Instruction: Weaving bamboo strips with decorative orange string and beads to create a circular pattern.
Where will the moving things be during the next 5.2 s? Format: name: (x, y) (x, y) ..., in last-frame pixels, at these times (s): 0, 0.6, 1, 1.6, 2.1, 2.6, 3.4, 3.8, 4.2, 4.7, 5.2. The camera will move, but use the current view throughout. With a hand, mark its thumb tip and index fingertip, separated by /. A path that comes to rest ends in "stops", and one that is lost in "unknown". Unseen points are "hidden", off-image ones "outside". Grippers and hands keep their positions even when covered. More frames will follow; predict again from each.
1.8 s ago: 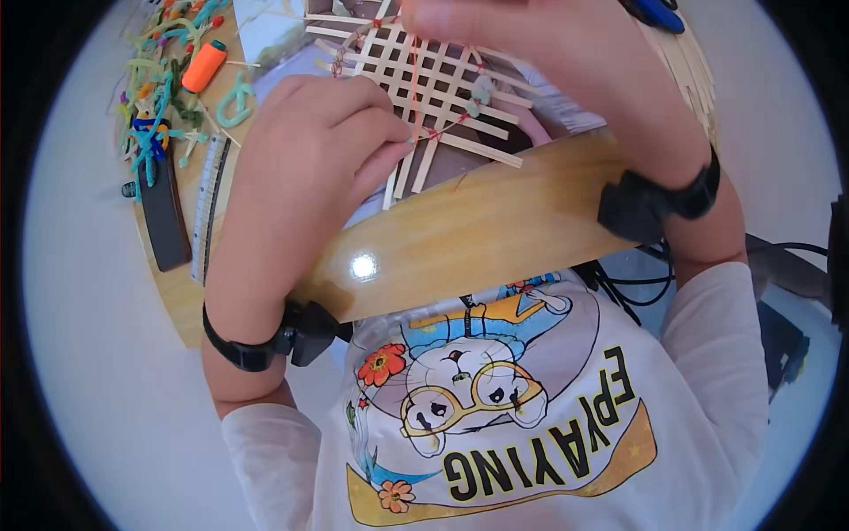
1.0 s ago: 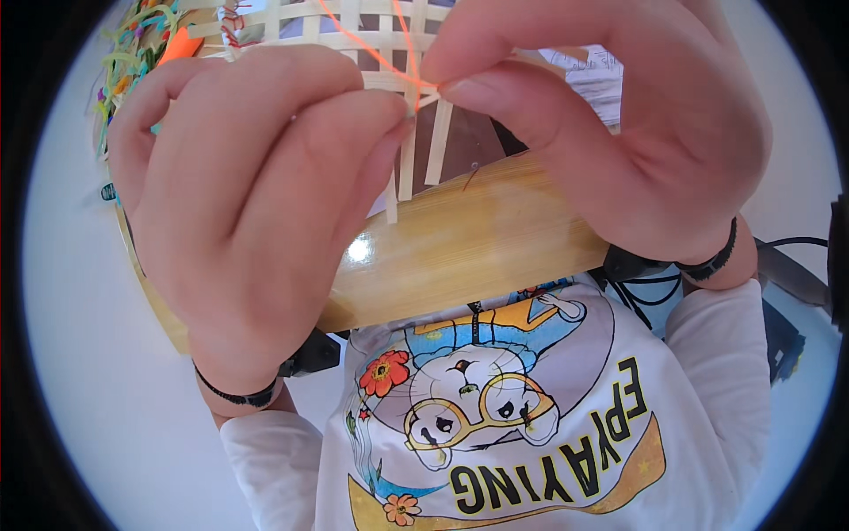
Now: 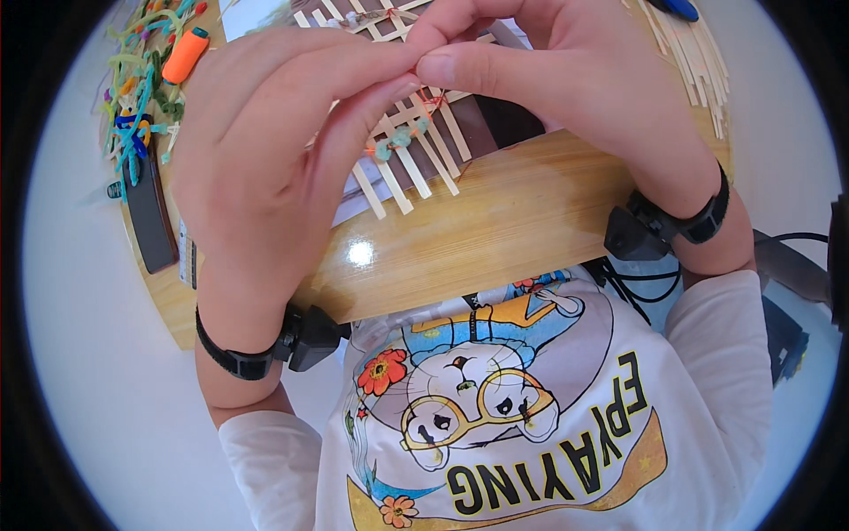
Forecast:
woven bamboo lattice with decorated ring: (391, 90) (391, 90) (391, 90) (364, 35) (367, 46) (369, 52) (351, 59) (346, 49) (346, 43) (343, 50) (343, 54)
length of orange string: (422, 88) (419, 85) (421, 86) (406, 41) (401, 47) (404, 64) (382, 63) (398, 75) (396, 75) (428, 114) (431, 113)
left hand: (363, 86)/(380, 50) (364, 69)/(355, 58) (380, 72)/(369, 63) (357, 50)/(351, 50) (370, 53)/(366, 51) (373, 83)/(373, 63) (361, 88)/(352, 40) (357, 86)/(359, 52) (346, 88)/(352, 67) (355, 111)/(376, 104) (362, 115)/(379, 105)
right hand: (441, 59)/(415, 58) (508, 97)/(464, 19) (529, 56)/(542, 23) outside (456, 40)/(415, 44) (435, 76)/(403, 68) (444, 94)/(405, 50) (442, 100)/(406, 51) (441, 107)/(405, 52) (454, 121)/(407, 47) (455, 131)/(404, 57)

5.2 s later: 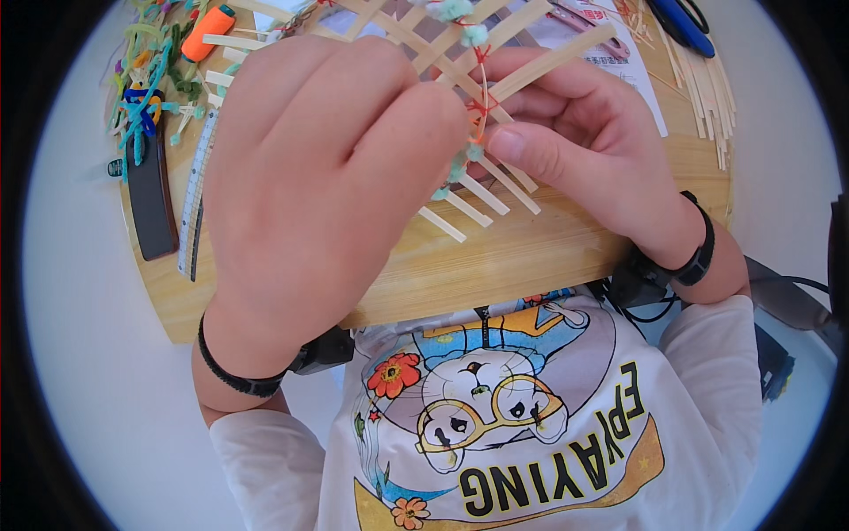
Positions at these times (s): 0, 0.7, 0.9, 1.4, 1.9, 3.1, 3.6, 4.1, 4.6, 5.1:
woven bamboo lattice with decorated ring: (391, 53) (390, 59) (385, 57) (391, 54) (390, 61) (367, 92) (323, 110) (321, 133) (321, 133) (339, 118)
length of orange string: (475, 126) (474, 133) (470, 129) (470, 132) (464, 124) (462, 136) (443, 94) (379, 46) (391, 26) (505, 48)
left hand: (401, 119)/(429, 112) (398, 126)/(429, 109) (405, 121)/(437, 101) (416, 127)/(440, 106) (396, 128)/(421, 115) (418, 144)/(442, 120) (414, 104)/(421, 87) (380, 66)/(380, 34) (371, 53)/(363, 15) (392, 174)/(376, 153)
right hand: (498, 147)/(449, 66) (493, 142)/(444, 70) (491, 139)/(444, 71) (493, 136)/(446, 70) (491, 136)/(445, 68) (487, 144)/(441, 84) (513, 91)/(489, 77) (457, 9)/outside outside/(425, 24) unknown

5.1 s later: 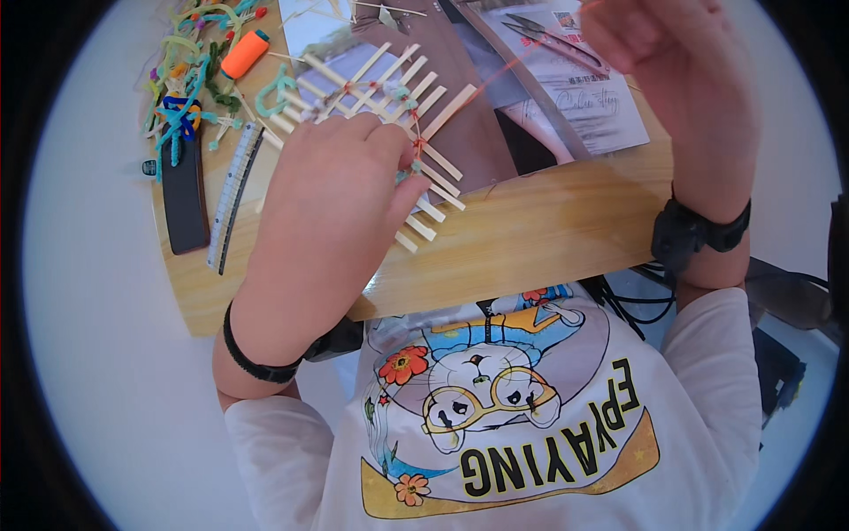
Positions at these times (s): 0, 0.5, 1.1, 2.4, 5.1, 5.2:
woven bamboo lattice with decorated ring: (365, 133) (465, 112) (458, 115) (477, 122) stops
length of orange string: (491, 77) (569, 109) (501, 146) (496, 155) (484, 162) (484, 162)
left hand: (408, 182)/(395, 163) (425, 176)/(434, 163) (429, 189)/(446, 173) (445, 168)/(464, 161) (442, 168)/(456, 158) (441, 167)/(456, 158)
right hand: outside (668, 1)/(639, 3) (543, 122)/(533, 100) (527, 153)/(512, 129) (505, 163)/(502, 149) (508, 164)/(504, 148)

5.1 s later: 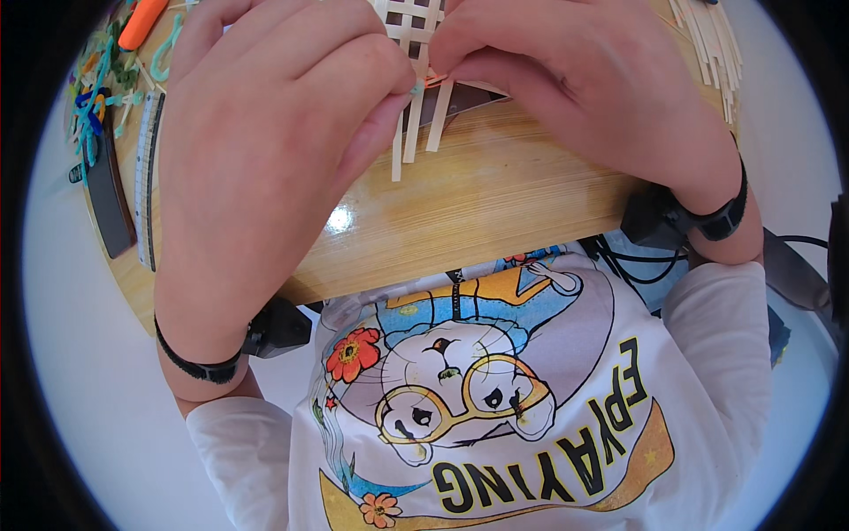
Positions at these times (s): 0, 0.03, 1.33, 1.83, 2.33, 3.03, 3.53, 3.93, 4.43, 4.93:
woven bamboo lattice with decorated ring: (405, 20) (405, 20) (396, 1) hidden outside hidden outside hidden outside outside
length of orange string: (434, 80) (434, 80) (428, 66) outside outside outside outside outside outside outside
left hand: (375, 96)/(388, 78) (373, 95)/(388, 77) (350, 62)/(360, 38) outside (342, 17)/outside unknown
right hand: (469, 81)/(462, 57) (472, 81)/(465, 56) (484, 74)/(465, 46) outside outside outside outside outside outside outside

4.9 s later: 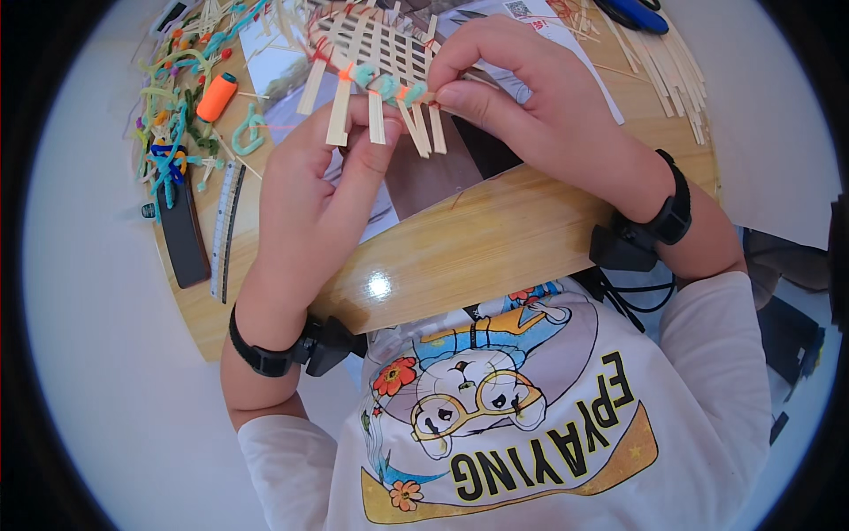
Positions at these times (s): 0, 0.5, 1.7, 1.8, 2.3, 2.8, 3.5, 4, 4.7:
woven bamboo lattice with decorated ring: (378, 50) (395, 49) (411, 67) (411, 67) (411, 67) (397, 66) (355, 61) (344, 54) (377, 92)
length of orange string: (391, 109) (306, 133) (453, 175) (455, 175) (464, 168) (463, 180) (451, 155) (437, 175) (446, 78)
left hand: (390, 130)/(395, 118) (403, 157)/(407, 129) (432, 207)/(440, 199) (436, 206)/(443, 196) (434, 181)/(433, 159) (410, 123)/(399, 115) (380, 111)/(366, 110) (370, 104)/(354, 103) (394, 145)/(383, 138)
right hand: (438, 107)/(437, 74) (444, 120)/(434, 101) (500, 158)/(488, 167) (485, 189)/(473, 207) (478, 175)/(463, 190) (474, 206)/(453, 220) (510, 194)/(468, 209) (488, 249)/(470, 254) (538, 25)/(516, 32)

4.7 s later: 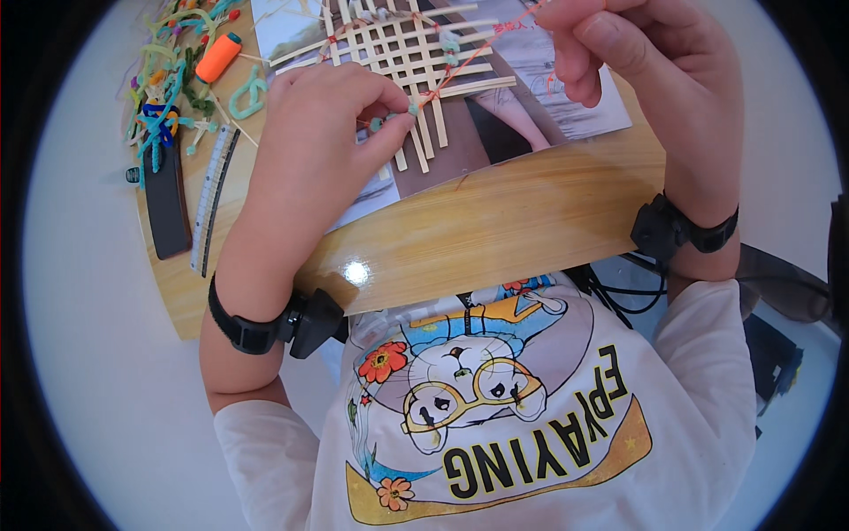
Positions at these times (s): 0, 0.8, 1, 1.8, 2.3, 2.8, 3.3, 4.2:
woven bamboo lattice with decorated ring: (391, 64) (399, 69) (398, 56) (408, 76) (410, 72) (404, 74) (403, 74) (417, 50)
length of orange string: (475, 53) (493, 48) (503, 56) (511, 54) (514, 50) (514, 48) (517, 47) (471, 108)
left hand: (401, 120)/(390, 112) (395, 131)/(392, 118) (394, 129)/(397, 124) (394, 139)/(396, 124) (404, 132)/(402, 120) (407, 134)/(397, 120) (411, 129)/(400, 119) (419, 136)/(425, 121)
right hand: (575, 17)/(552, 21) outside (675, 16)/(638, 10) outside outside outside outside (558, 65)/(538, 42)

